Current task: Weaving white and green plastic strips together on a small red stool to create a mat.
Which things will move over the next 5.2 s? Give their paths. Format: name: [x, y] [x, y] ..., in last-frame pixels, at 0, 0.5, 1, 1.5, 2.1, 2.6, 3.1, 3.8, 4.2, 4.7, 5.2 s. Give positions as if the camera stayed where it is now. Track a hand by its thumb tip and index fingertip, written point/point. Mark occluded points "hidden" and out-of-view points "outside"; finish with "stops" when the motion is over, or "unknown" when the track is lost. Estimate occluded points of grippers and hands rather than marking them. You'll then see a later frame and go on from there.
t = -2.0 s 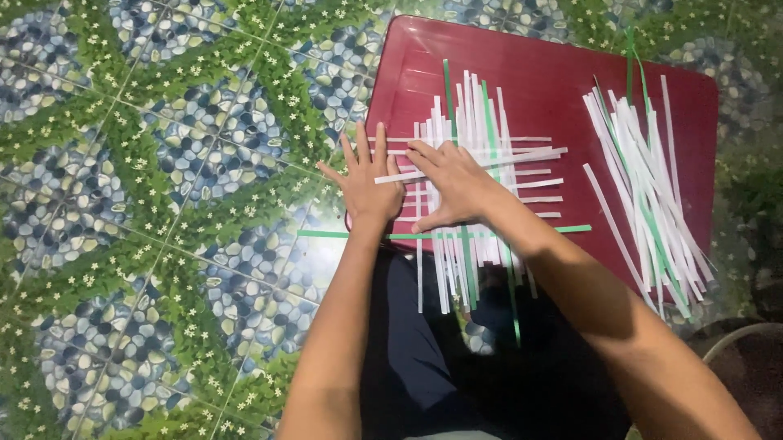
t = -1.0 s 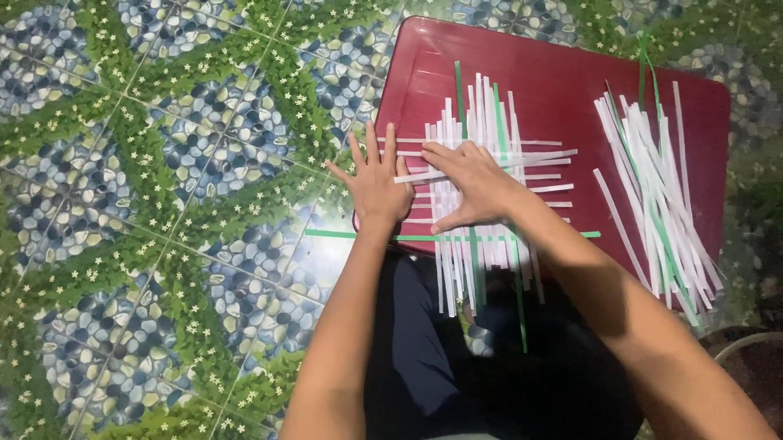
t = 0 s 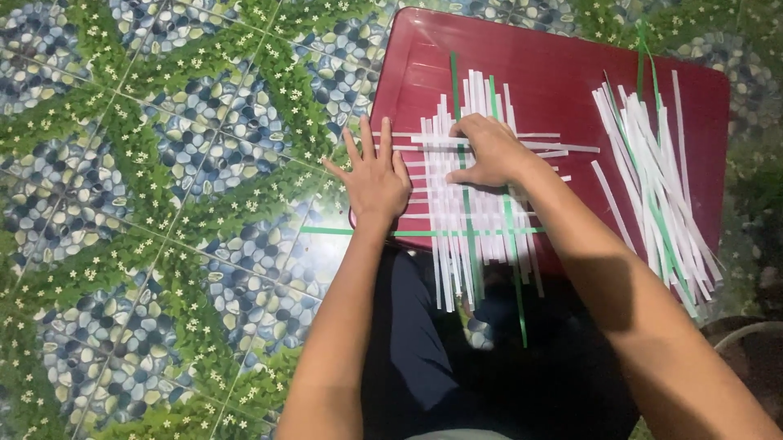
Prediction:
white plastic strip: [505, 144] [504, 137] [502, 137] [522, 129] [567, 145] [573, 142] [574, 144] [528, 161] [516, 166] [529, 153] [531, 153]
left hand: [396, 155]/[388, 120] [397, 154]/[388, 120] [397, 155]/[387, 123] [398, 158]/[390, 122] [404, 164]/[408, 146] [403, 160]/[408, 150] [402, 163]/[407, 150] [402, 165]/[404, 149] [403, 165]/[405, 147] [405, 165]/[405, 148] [425, 131]/[427, 113]
right hand: [451, 181]/[451, 135] [452, 181]/[453, 129] [453, 181]/[451, 130] [469, 158]/[471, 122] [528, 156]/[523, 139] [530, 149]/[526, 139] [529, 147]/[528, 137] [474, 210]/[469, 156] [465, 219]/[454, 163] [484, 232]/[467, 186] [474, 223]/[466, 167]

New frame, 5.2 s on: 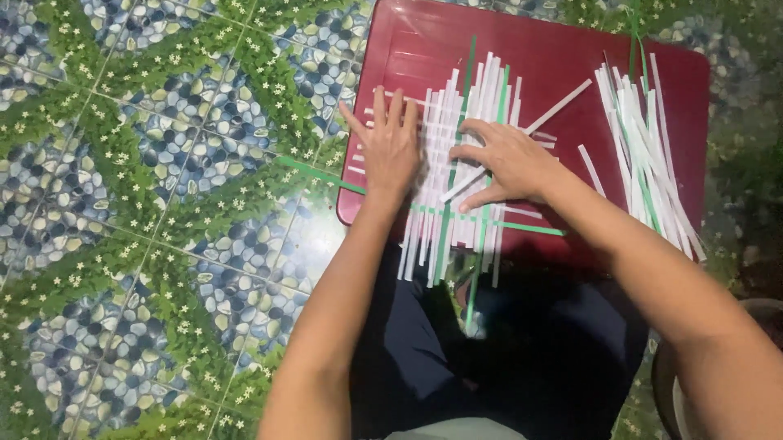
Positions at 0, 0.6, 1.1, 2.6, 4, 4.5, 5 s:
woven mat of white and green strips: [459, 161] [456, 134] [469, 134] [471, 142] stops
white plastic strip: [516, 139] [520, 124] [527, 123] [518, 138] [522, 126] [522, 125] [522, 117]
left hand: [410, 121]/[411, 103] [501, 198]/[438, 161] [513, 204]/[458, 168] [508, 206]/[472, 167] stops
right hand: [462, 212]/[453, 156] [455, 179]/[467, 132] [460, 147]/[480, 125] [471, 154]/[469, 135] [466, 154]/[481, 114] [464, 156]/[480, 110] [464, 155]/[478, 103]

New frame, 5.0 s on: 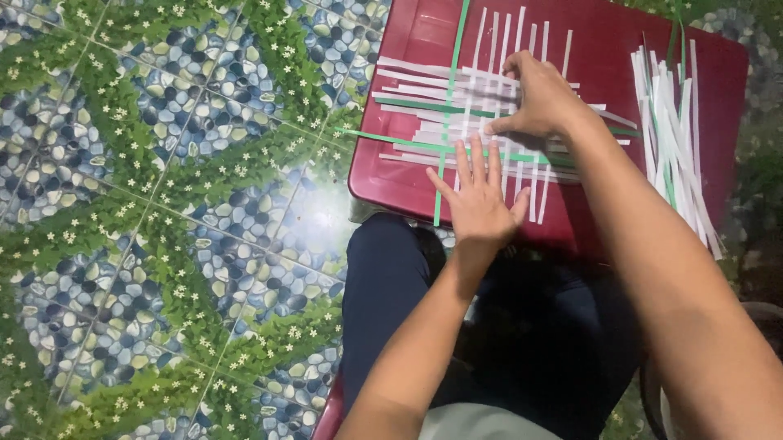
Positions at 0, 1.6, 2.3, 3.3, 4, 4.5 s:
woven mat of white and green strips: [489, 119] [489, 119] [489, 119] [489, 119] [489, 122] [503, 132]
white plastic strip: [553, 95] hidden [631, 148] [604, 132] [606, 133] [618, 194]
left hand: [527, 189]/[492, 140] [527, 188]/[493, 140] [526, 194]/[493, 148] [525, 195]/[490, 148] [525, 196]/[491, 148] [497, 164]/[484, 120]

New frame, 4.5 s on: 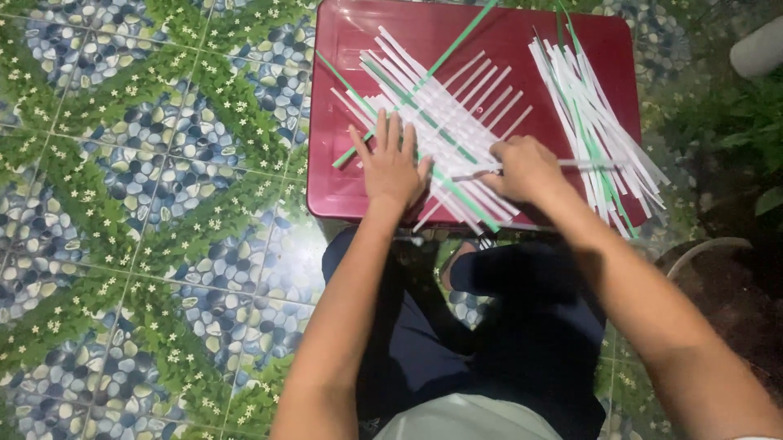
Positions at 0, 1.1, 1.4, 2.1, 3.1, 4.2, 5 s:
white plastic strip: [544, 165] [540, 192] [542, 161] [451, 117] [451, 121] [465, 103] [450, 103]
left hand: [434, 162]/[414, 128] [422, 156]/[420, 126] [422, 156]/[420, 125] [421, 155]/[415, 125] [421, 154]/[419, 133] [458, 180]/[449, 143] [459, 180]/[450, 144]
right hand: [480, 181]/[491, 157] [493, 199]/[486, 179] [492, 164]/[484, 144] [429, 128]/[414, 104] [430, 131]/[416, 111] [429, 131]/[417, 96] [413, 128]/[404, 92]

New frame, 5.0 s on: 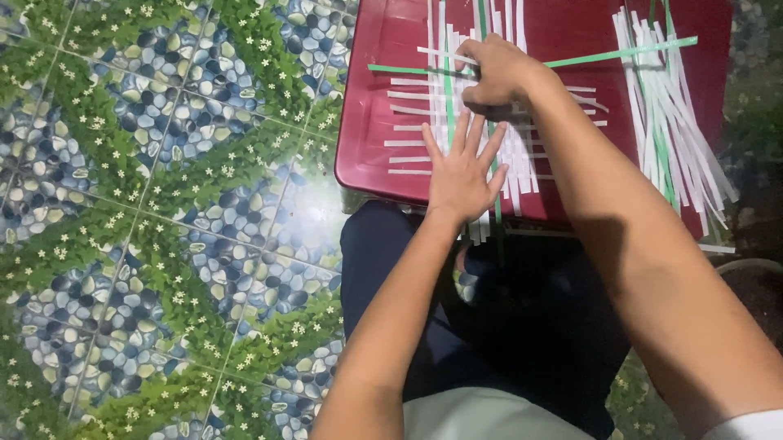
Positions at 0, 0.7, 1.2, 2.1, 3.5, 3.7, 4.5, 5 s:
woven mat of white and green strips: [480, 120] [480, 120] [480, 120] [480, 120] [507, 108] [509, 111] [499, 108] [485, 119]
white plastic strip: [514, 73] [518, 81] [616, 57] [688, 86] hidden hidden hidden hidden
white plastic strip: hidden hidden hidden hidden hidden hidden [673, 238] [655, 117]
left hand: [509, 166]/[506, 122] [508, 166]/[501, 132] [509, 165]/[505, 121] [508, 165]/[506, 121] [487, 156]/[520, 120] [540, 174]/[545, 125] [522, 110]/[501, 73] [500, 132]/[509, 88]
right hand: [465, 97]/[461, 53] [476, 94]/[467, 77] [556, 60]/[555, 25] [625, 61]/[632, 28] [642, 315]/[670, 292] [639, 304]/[670, 288] [703, 176]/[663, 185] [591, 86]/[586, 74]

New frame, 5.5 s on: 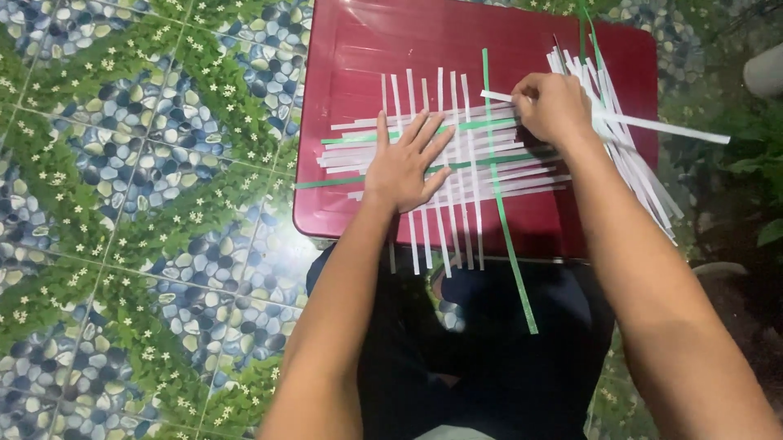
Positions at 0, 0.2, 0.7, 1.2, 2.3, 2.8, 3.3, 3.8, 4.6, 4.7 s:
white plastic strip: [604, 116] [598, 108] [563, 104] [552, 101] [539, 97] [532, 98] [530, 99] [551, 89] [562, 112] [566, 111]
right hand: [522, 97]/[514, 100] [515, 96]/[506, 99] [497, 94]/[492, 99] [490, 92]/[484, 97] [478, 95]/[475, 100] [478, 97]/[473, 93] [478, 95]/[476, 87] [494, 88]/[488, 83] [520, 89]/[509, 90] [517, 90]/[505, 91]

